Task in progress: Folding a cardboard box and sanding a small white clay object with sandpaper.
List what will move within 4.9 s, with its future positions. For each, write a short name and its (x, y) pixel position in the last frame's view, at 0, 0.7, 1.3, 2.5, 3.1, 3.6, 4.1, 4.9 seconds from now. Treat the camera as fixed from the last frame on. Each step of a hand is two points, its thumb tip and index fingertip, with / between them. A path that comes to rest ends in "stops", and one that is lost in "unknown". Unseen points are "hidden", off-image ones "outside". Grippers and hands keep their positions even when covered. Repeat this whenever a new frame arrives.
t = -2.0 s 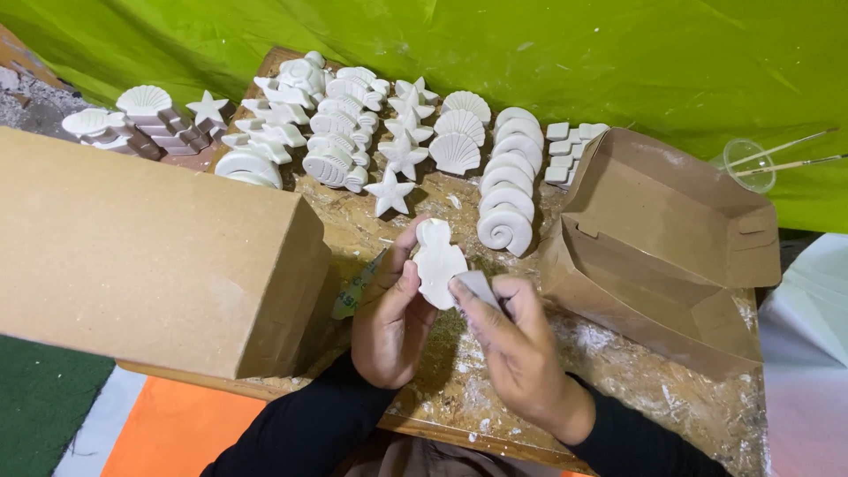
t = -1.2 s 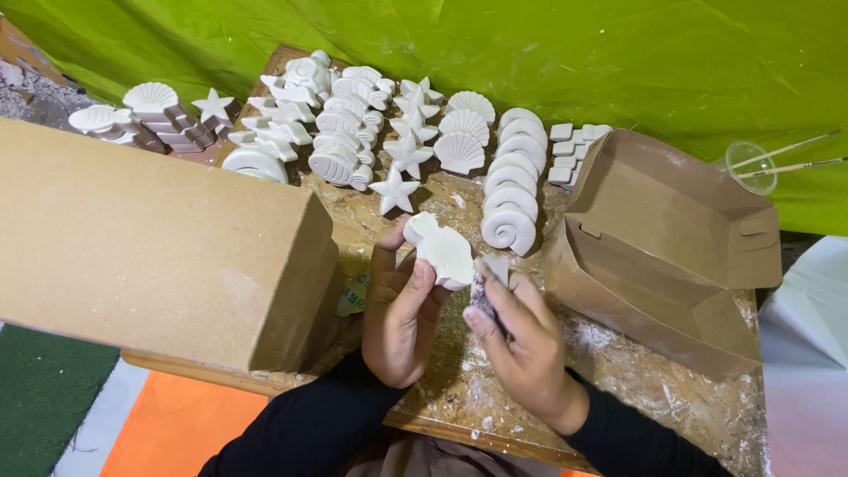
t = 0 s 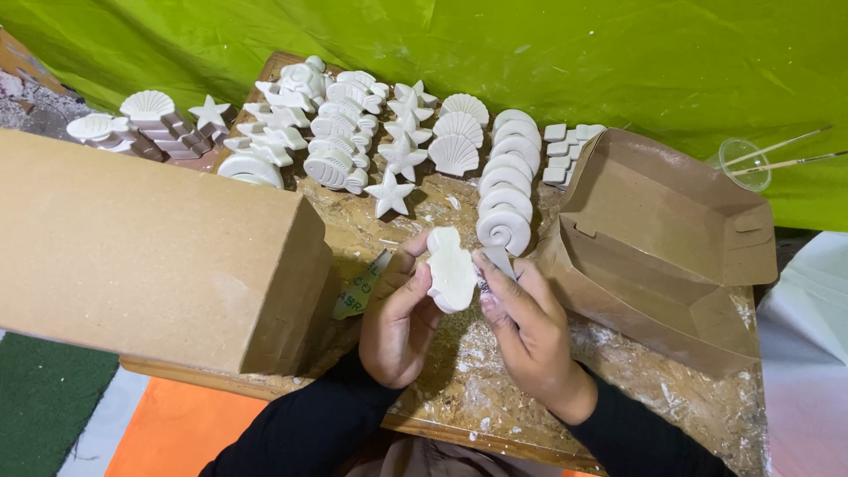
white clay fish: (450, 270) (452, 293) (461, 298) (444, 271) (437, 265) (437, 264) (452, 274) (471, 295)
folded gray sandpaper: (497, 268) (499, 276) (512, 267) (486, 295) (488, 294) (480, 312) (479, 313) (511, 288)
left hand: (426, 264)/(439, 231) (431, 272)/(471, 261) (443, 282)/(466, 253) (443, 280)/(435, 239) (435, 280)/(427, 237) (423, 270)/(418, 232) (430, 271)/(446, 240) (467, 308)/(474, 260)
right hand: (486, 299)/(484, 255) (506, 290)/(482, 269) (520, 283)/(486, 249) (491, 317)/(461, 289) (490, 323)/(469, 292) (479, 321)/(457, 301) (478, 325)/(452, 301) (502, 297)/(486, 273)

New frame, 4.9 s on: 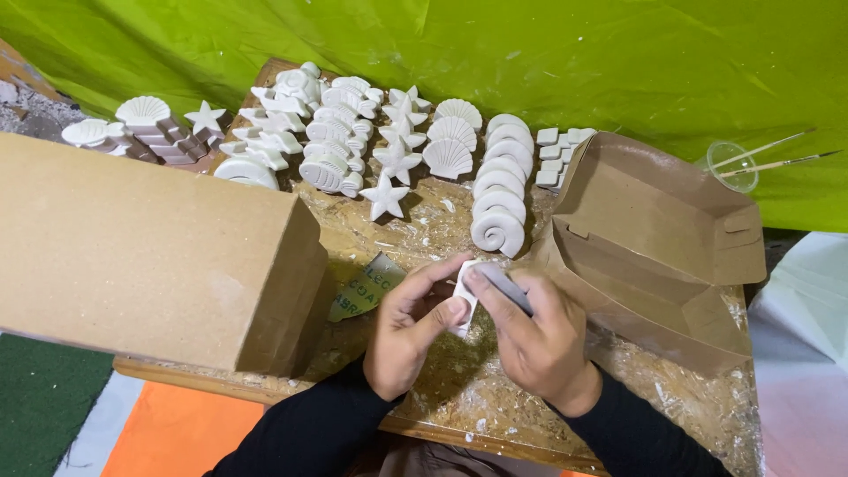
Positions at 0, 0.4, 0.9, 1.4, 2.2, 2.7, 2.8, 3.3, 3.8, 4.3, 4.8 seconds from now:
white clay fish: (464, 293) (466, 295) (464, 289) (456, 287) (435, 290) (413, 280) (418, 282) (469, 292) (461, 304) stops
folded gray sandpaper: (504, 285) (528, 275) (524, 266) (532, 274) (488, 288) (470, 280) (500, 317) stops
left hand: (460, 305)/(467, 259) (460, 303)/(463, 256) (447, 298)/(462, 254) (437, 299)/(455, 252) (415, 268)/(450, 260) (387, 257)/(427, 250) (383, 258)/(432, 250) (455, 293)/(477, 259) (443, 282)/(475, 264) (452, 293)/(473, 274) (454, 294)/(477, 276)
right hand: (495, 295)/(479, 270) (516, 274)/(500, 251) (512, 288)/(502, 253) (514, 290)/(504, 259) (492, 291)/(469, 277) (486, 300)/(480, 275) (468, 314)/(475, 289) (478, 302)/(484, 290) (512, 316)/(517, 317) (512, 276)/(501, 291) (524, 310)/(519, 307)

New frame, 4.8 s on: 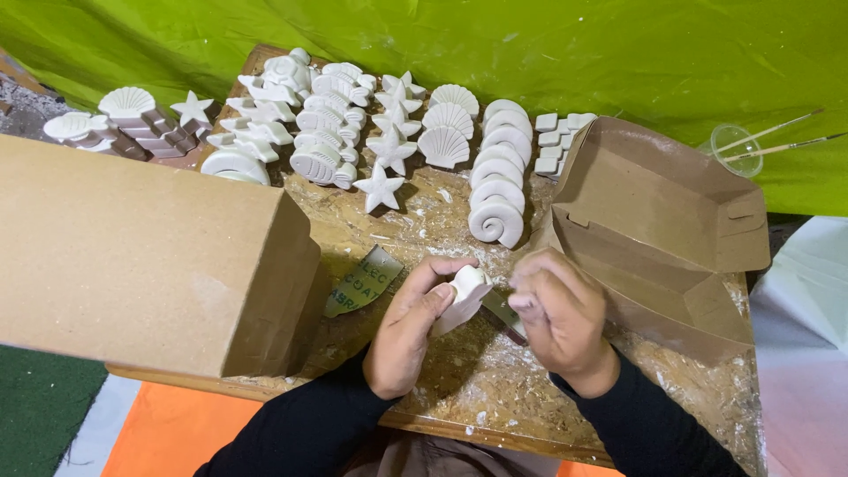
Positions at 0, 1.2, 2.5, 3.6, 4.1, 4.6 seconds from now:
white clay fish: (462, 297) (467, 289) (453, 277) (449, 271) (464, 279) (486, 304)
left hand: (450, 288)/(473, 269) (466, 315)/(476, 250) (460, 306)/(446, 269) (428, 283)/(431, 231) (445, 290)/(446, 236) (465, 312)/(475, 246)
right hand: (522, 305)/(517, 301) (491, 279)/(485, 278) (480, 295)/(479, 299) (465, 373)/(450, 264) (501, 347)/(507, 226) (474, 330)/(503, 241)

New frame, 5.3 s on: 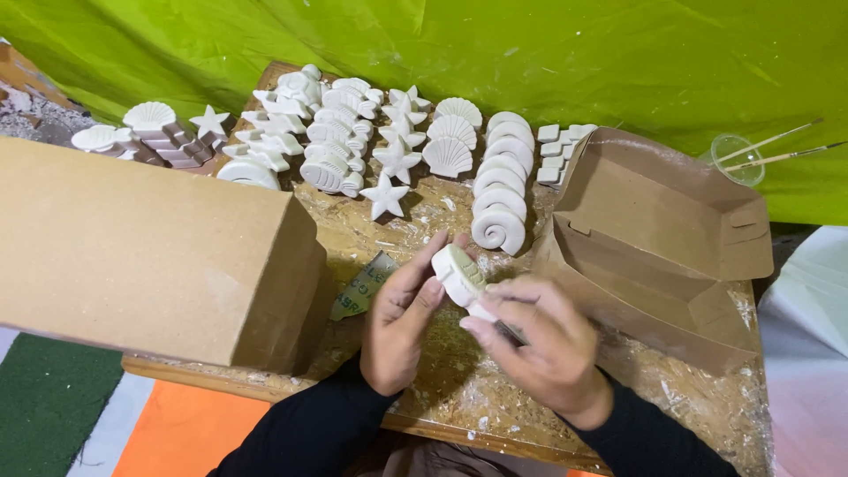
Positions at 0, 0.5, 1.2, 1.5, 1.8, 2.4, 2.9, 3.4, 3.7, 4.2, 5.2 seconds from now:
white clay fish: (464, 281) (463, 298) (502, 294) (461, 324) (481, 297) (474, 306) (441, 262) (455, 284) (457, 287) (464, 287) (451, 271)
left hand: (440, 288)/(442, 236) (446, 292)/(472, 248) (396, 271)/(444, 225) (371, 322)/(415, 219) (480, 319)/(490, 289) (459, 294)/(489, 286) (422, 264)/(451, 263) (443, 276)/(462, 273) (451, 282)/(467, 271) (443, 280)/(471, 280) (441, 282)/(454, 259)
right hand: (469, 326)/(489, 302) (475, 321)/(483, 241) (497, 312)/(505, 268) (455, 348)/(455, 309) (487, 304)/(493, 270) (509, 292)/(494, 266) (460, 342)/(448, 302) (480, 313)/(478, 290) (464, 312)/(478, 277) (494, 312)/(485, 287) (487, 300)/(477, 282)

